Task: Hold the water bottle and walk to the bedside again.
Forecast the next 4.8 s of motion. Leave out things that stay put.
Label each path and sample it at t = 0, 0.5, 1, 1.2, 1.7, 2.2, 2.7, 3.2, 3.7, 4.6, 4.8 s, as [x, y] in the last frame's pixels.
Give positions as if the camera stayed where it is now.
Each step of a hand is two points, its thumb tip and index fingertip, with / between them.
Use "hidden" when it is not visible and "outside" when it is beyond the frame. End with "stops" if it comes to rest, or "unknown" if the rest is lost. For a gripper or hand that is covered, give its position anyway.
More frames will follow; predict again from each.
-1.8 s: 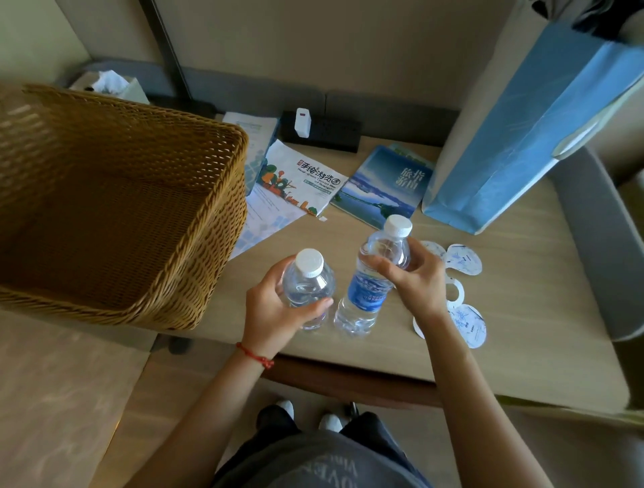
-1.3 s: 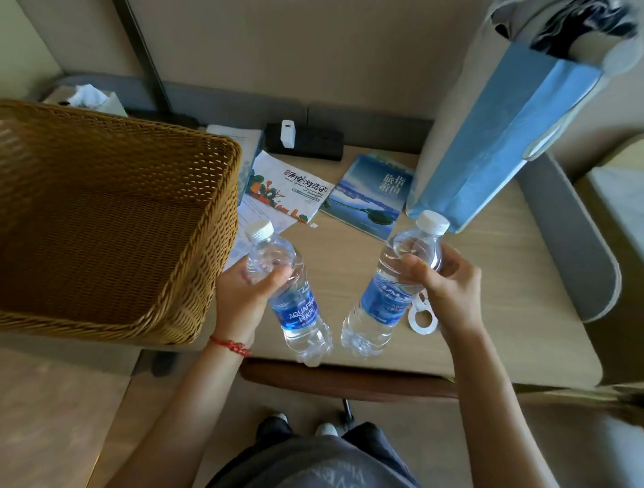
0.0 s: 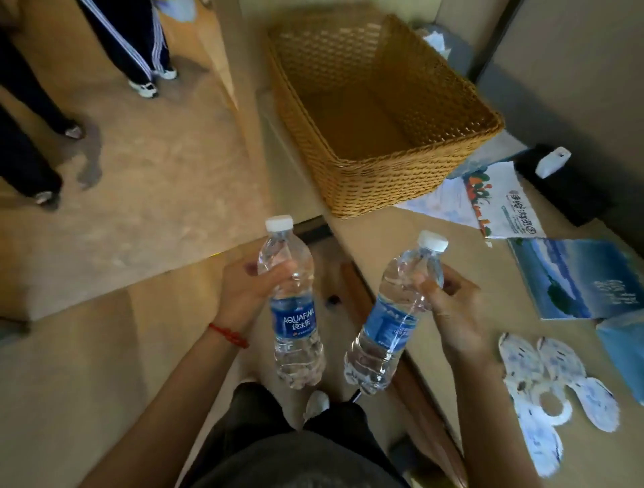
clear water bottle with blue label: [292, 305] [94, 363] outside outside outside outside hidden hidden hidden hidden hidden
clear water bottle with blue label: [395, 314] [211, 313] [49, 333] outside outside outside hidden hidden hidden hidden hidden
left hand: [290, 262]/[290, 256] [79, 319]/[72, 316] outside outside outside unknown
right hand: [405, 273]/[404, 267] [202, 274]/[202, 265] [37, 300]/[11, 295] outside outside unknown

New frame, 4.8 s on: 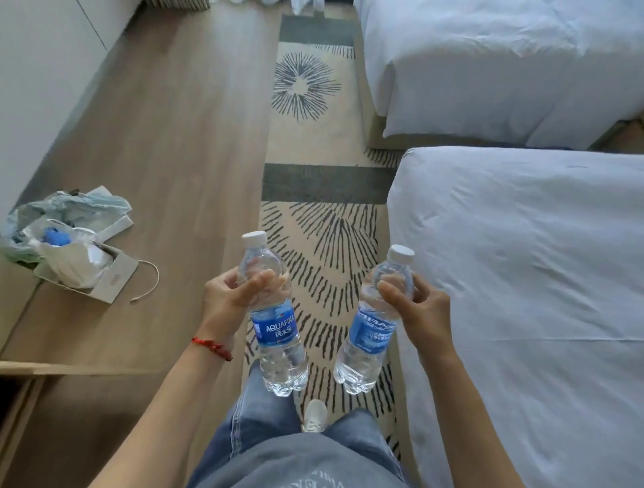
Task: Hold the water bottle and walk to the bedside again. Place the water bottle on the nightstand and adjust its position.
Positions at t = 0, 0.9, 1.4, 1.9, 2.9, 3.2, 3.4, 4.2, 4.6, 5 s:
clear water bottle with blue label: [272, 315] [312, 64] [362, 9] outside outside outside outside outside outside outside
clear water bottle with blue label: [374, 321] [364, 70] [406, 4] outside [552, 6] [608, 5] [636, 10] outside outside outside
left hand: [277, 275]/[271, 270] [319, 44]/[315, 47] outside outside outside outside outside outside outside outside
right hand: [378, 289]/[383, 274] [368, 61]/[372, 54] outside outside outside/[570, 13] outside/[627, 11] outside outside outside outside

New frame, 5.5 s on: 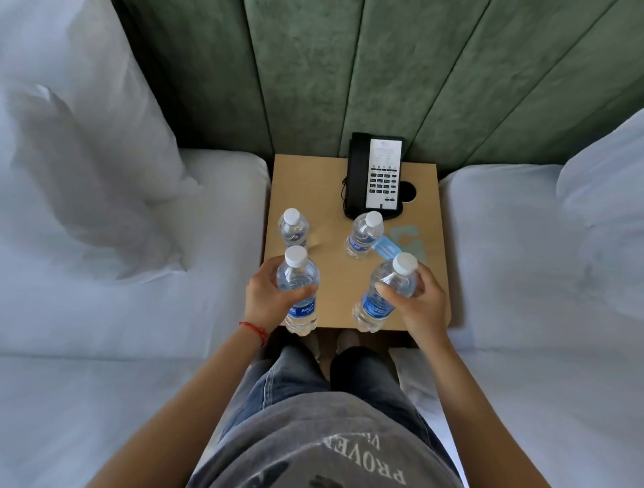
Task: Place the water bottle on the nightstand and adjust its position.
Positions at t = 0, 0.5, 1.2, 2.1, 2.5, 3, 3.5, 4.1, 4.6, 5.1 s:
clear water bottle with blue label: [299, 291] [306, 277] [302, 288] stops
clear water bottle with blue label: [385, 293] [377, 278] [372, 283] stops
clear water bottle with blue label: [294, 229] [294, 229] [294, 229] [294, 229] [294, 229] [293, 233] [293, 236] [298, 206] [293, 168] [298, 158]
clear water bottle with blue label: [364, 234] [364, 234] [364, 234] [364, 234] [364, 234] [364, 234] [364, 236] [340, 203] [338, 166] [333, 157]
left hand: [314, 287]/[293, 262] [323, 276]/[301, 253] [318, 295]/[297, 270] [322, 289]/[300, 266] [310, 261]/[297, 248] [298, 223]/[282, 209] [300, 224]/[288, 209] [299, 185]/[288, 173] [297, 147]/[289, 136] [302, 138]/[294, 125]
right hand: [374, 286]/[394, 262] [366, 274]/[385, 252] [361, 291]/[379, 267] [361, 289]/[375, 264] [376, 255]/[385, 237] [370, 224]/[377, 211] [364, 228]/[371, 213] [337, 184]/[344, 174] [333, 146]/[339, 137] [326, 140]/[333, 128]

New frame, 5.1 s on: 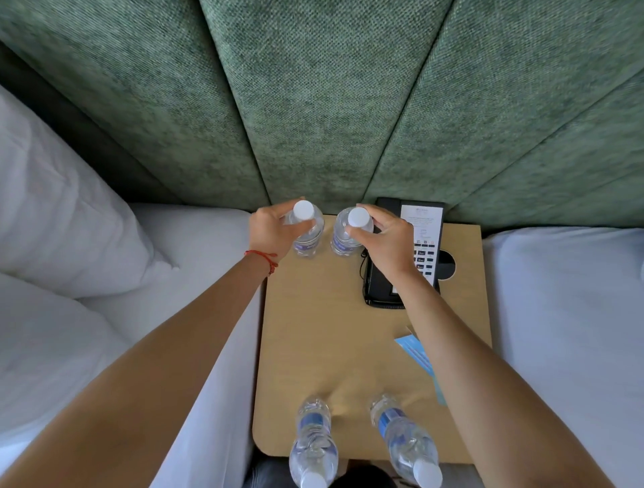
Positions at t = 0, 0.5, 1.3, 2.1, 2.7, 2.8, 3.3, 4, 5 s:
left hand: [312, 223]/[301, 202] [314, 223]/[304, 204] [311, 215]/[303, 200] [317, 220]/[316, 201] [317, 221]/[308, 201] [316, 222]/[308, 201] [310, 226]/[298, 203] [328, 392]/[320, 366] [328, 482]/[308, 444]
right hand: [347, 230]/[356, 209] [349, 222]/[360, 207] [341, 221]/[358, 208] [349, 226]/[346, 204] [346, 227]/[353, 205] [345, 227]/[353, 205] [351, 233]/[362, 211] [384, 382]/[382, 352] [410, 482]/[412, 442]

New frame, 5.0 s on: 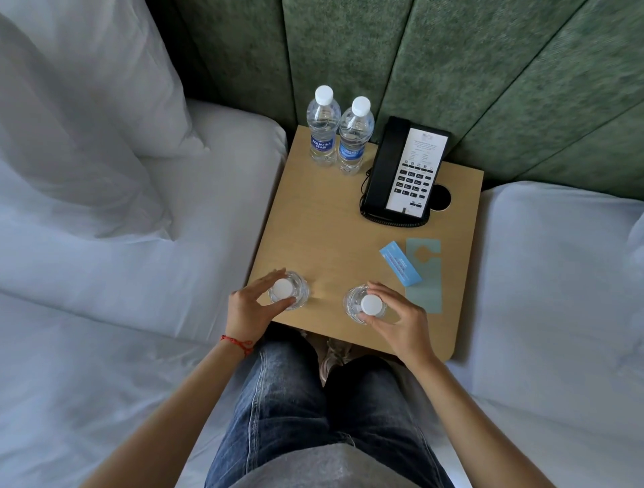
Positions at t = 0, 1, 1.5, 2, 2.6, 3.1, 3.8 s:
clear water bottle with blue label: [290, 291] [306, 183] [312, 158] [312, 156] [312, 156] stops
clear water bottle with blue label: [364, 304] [355, 188] [352, 165] stops
left hand: [293, 300]/[284, 272] [308, 173]/[303, 153] [316, 145]/[314, 128] [315, 142]/[310, 126] [316, 144]/[313, 125] [320, 139]/[319, 121] [319, 139]/[318, 119]
right hand: [358, 316]/[366, 290] [351, 175]/[363, 160] [345, 150]/[357, 138] [344, 147]/[358, 139] [338, 151]/[353, 134] [341, 145]/[352, 133] [341, 146]/[355, 134]

